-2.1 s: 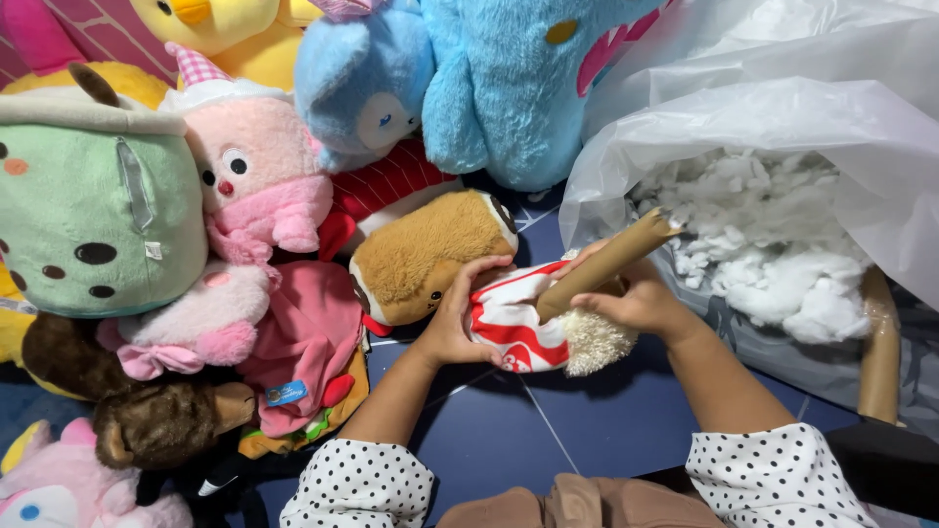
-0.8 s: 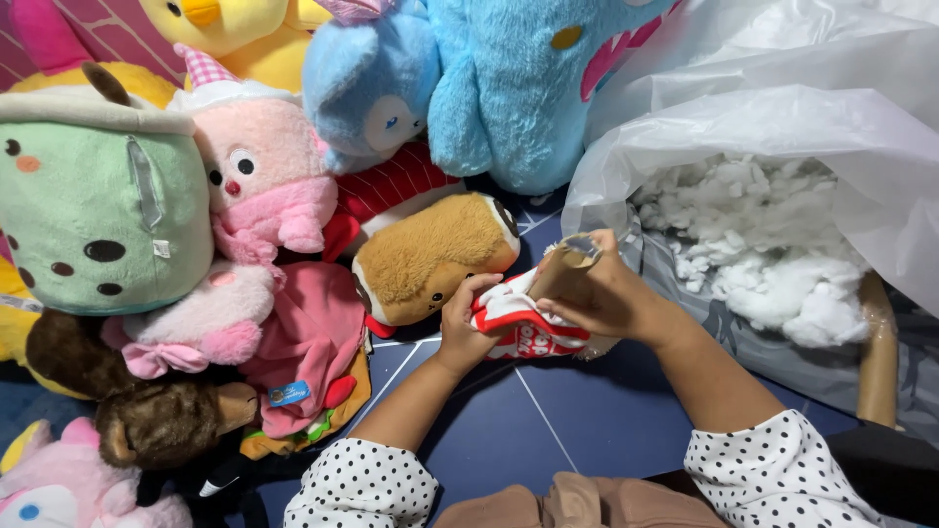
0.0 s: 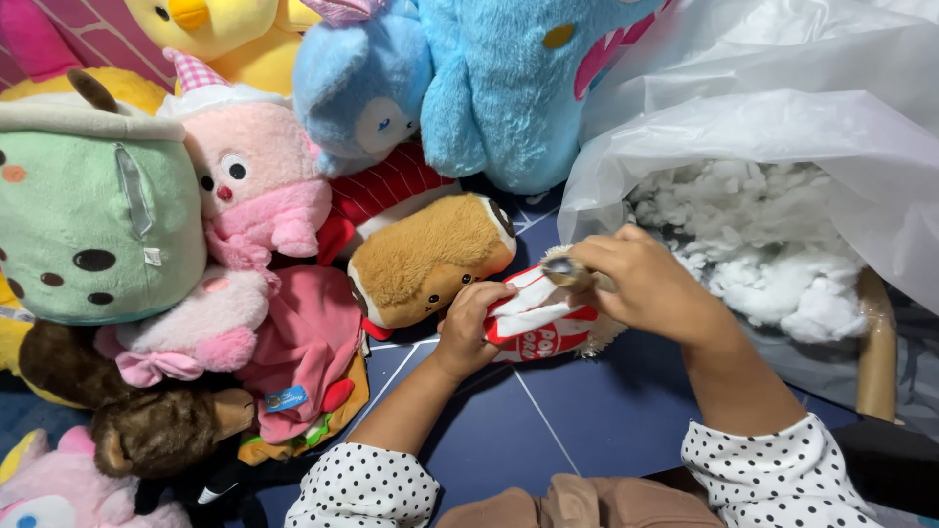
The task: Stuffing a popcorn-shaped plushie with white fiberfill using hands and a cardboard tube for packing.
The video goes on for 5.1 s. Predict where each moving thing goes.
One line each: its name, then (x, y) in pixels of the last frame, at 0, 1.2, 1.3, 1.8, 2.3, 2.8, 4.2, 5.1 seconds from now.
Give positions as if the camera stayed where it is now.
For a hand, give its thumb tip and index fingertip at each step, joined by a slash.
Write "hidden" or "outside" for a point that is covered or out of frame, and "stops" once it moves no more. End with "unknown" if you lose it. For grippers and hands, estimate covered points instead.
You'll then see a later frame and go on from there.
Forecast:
brown cardboard tube: (566, 276) (607, 261) (653, 263) (619, 284) (588, 267) (581, 273) (613, 254) (642, 282)
left hand: (519, 320)/(512, 291) (534, 337)/(542, 306) (532, 339)/(542, 310) (534, 337)/(519, 310) (535, 341)/(506, 314) (533, 339)/(499, 314) (513, 331)/(509, 296) (518, 334)/(514, 306)
right hand: (592, 286)/(564, 266) (574, 268)/(587, 257) (602, 272)/(625, 250) (574, 290)/(601, 267) (551, 282)/(571, 264) (548, 297)/(562, 268) (573, 285)/(575, 252) (586, 299)/(608, 272)

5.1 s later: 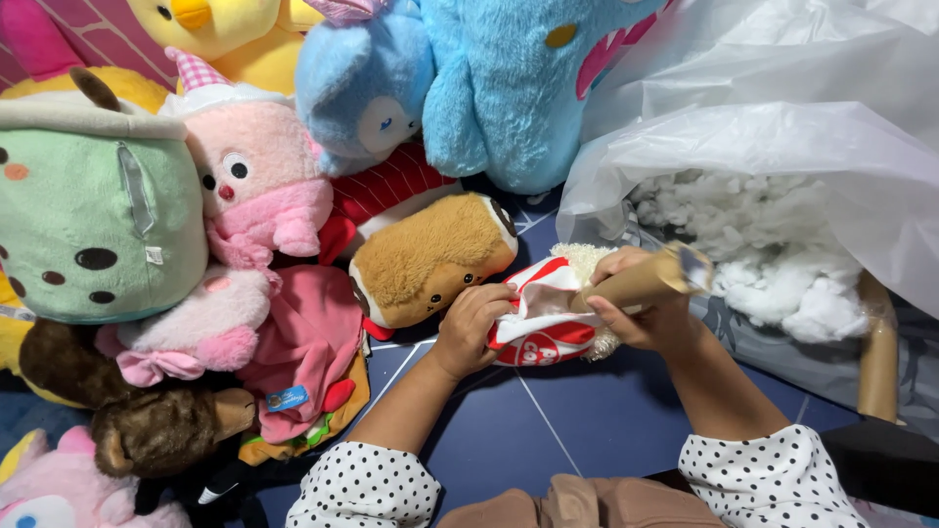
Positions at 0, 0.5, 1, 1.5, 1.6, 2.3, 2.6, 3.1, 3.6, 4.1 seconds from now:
red and white popcorn plushie: (549, 311) (551, 311) (547, 314) (548, 319) (547, 318) (538, 314) (541, 307) (545, 307) (532, 318) (530, 317)
brown cardboard tube: (643, 283) (646, 290) (614, 279) (572, 310) (586, 299) (581, 277) (615, 231) (618, 236) (577, 275) (572, 298)
left hand: (519, 335)/(515, 307) (524, 346)/(530, 304) (527, 333)/(490, 310) (530, 338)/(494, 316) (530, 341)/(494, 317) (497, 306)/(474, 300) (499, 294)/(476, 289) (497, 296)/(479, 295) (491, 298)/(476, 302) (493, 306)/(474, 308)
right hand: (587, 301)/(608, 273) (581, 300)/(613, 268) (575, 292)/(602, 262) (535, 319)/(547, 296) (550, 313)/(561, 288) (543, 306)/(552, 275) (570, 251)/(572, 232) (583, 259)/(583, 246) (536, 320)/(534, 289) (528, 332)/(537, 299)

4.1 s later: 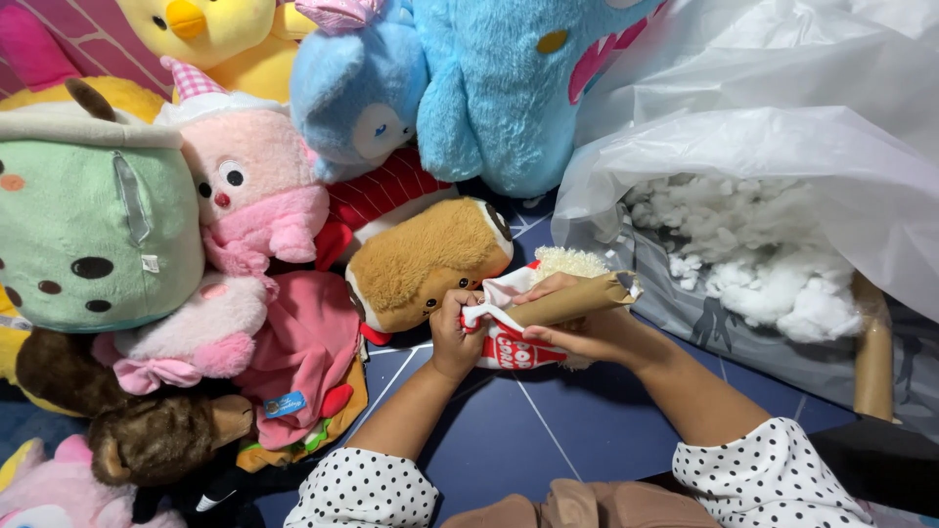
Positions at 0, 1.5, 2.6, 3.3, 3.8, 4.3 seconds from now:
red and white popcorn plushie: (528, 320) (555, 312) stops
brown cardboard tube: (569, 301) (589, 249) (576, 252) stops
large clump of white fiberfill: hidden hidden (708, 228) (689, 236) (676, 244) (622, 249)
left hand: (491, 309)/(473, 311) (494, 307)/(496, 300) (502, 315)/(496, 303) (501, 318)/(496, 303) (500, 323)/(496, 304) (504, 326)/(508, 296)
right hand: (526, 334)/(535, 302) (624, 281)/(610, 256) (763, 213)/(755, 205) (657, 255)/(706, 173) (651, 289)/(685, 193) (621, 276)/(619, 207)

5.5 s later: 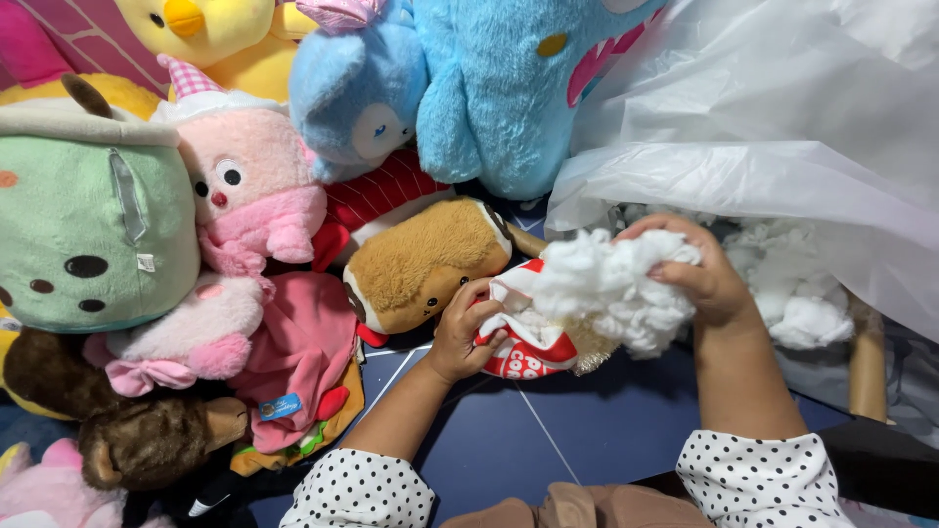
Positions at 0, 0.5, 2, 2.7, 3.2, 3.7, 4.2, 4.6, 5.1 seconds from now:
large clump of white fiberfill: (616, 286) (526, 306) (531, 327) (528, 328) (524, 305) (523, 317) (533, 309) (523, 310) (518, 305)
left hand: (503, 334)/(503, 309) (510, 334)/(496, 314) (509, 329)/(487, 315) (513, 321)/(507, 319) (494, 305)/(487, 305) (515, 328)/(506, 325) (495, 322)/(490, 302) (521, 330)/(505, 321) (513, 325)/(485, 286)
right hand: (641, 275)/(620, 231) (516, 330)/(509, 280) (527, 354)/(495, 324) (537, 335)/(511, 306) (538, 319)/(531, 306) (511, 403)/(526, 349) (554, 321)/(532, 289) (535, 356)/(522, 342) (530, 315)/(524, 304)

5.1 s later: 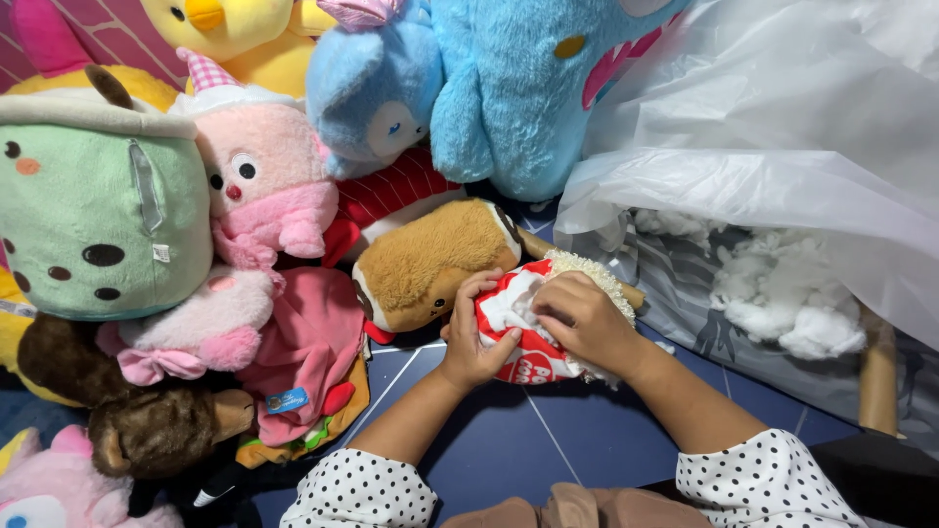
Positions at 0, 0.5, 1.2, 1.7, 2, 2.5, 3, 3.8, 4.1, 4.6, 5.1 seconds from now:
red and white popcorn plushie: (537, 326) (541, 326) (545, 320) (544, 308) (543, 308) (545, 309) (550, 311) (550, 321) (554, 326) stops
large clump of white fiberfill: (525, 308) (550, 324) (545, 308) (535, 310) (528, 302) (536, 302) (535, 300) (536, 308) (543, 311) hidden hidden
left hand: (519, 328)/(493, 288) (526, 321)/(517, 298) (530, 335)/(519, 321) (530, 344)/(522, 322) (515, 336)/(525, 327) (539, 357)/(533, 321) (532, 339)/(529, 329) (535, 346)/(520, 339) (539, 353)/(524, 342) (538, 356)/(543, 321) (537, 358)/(539, 338)
right hand: (537, 318)/(531, 307) (555, 355)/(525, 313) (558, 349)/(529, 297) (543, 327)/(528, 302) (544, 319)/(541, 321) (553, 336)/(560, 328) (555, 329)/(572, 329) (560, 345)/(570, 333) (564, 328)/(569, 309) (560, 292)/(568, 285) (562, 316)/(565, 287)

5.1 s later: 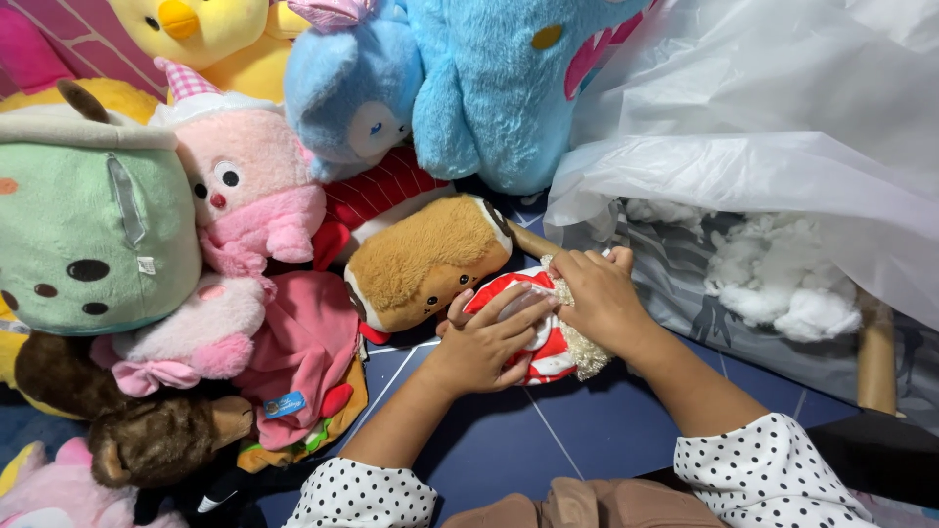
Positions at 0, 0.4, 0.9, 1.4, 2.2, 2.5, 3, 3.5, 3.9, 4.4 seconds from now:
small tuft of white fiberfill: (646, 364) (646, 364) (646, 372) (575, 313) (539, 299) hidden hidden hidden hidden hidden
medium clump of white fiberfill: (663, 213) (663, 213) (663, 213) (663, 213) (663, 213) (663, 213) (657, 211) (643, 215) (662, 218) (656, 228)
left hand: (529, 351)/(531, 331) (521, 334)/(524, 303) (521, 336)/(538, 310) (523, 342)/(537, 320) (530, 342)/(534, 323) (527, 342)/(530, 307) (527, 345)/(516, 320) (528, 342)/(534, 305) stops
right hand: (556, 308)/(557, 279) (602, 277)/(599, 258) (666, 394)/(625, 356) (595, 310)/(561, 301) (545, 351)/(570, 312) (552, 357)/(550, 302) (653, 213)/(687, 199) (629, 222)/(641, 216) (656, 234)/(682, 189) (670, 264)/(663, 226)

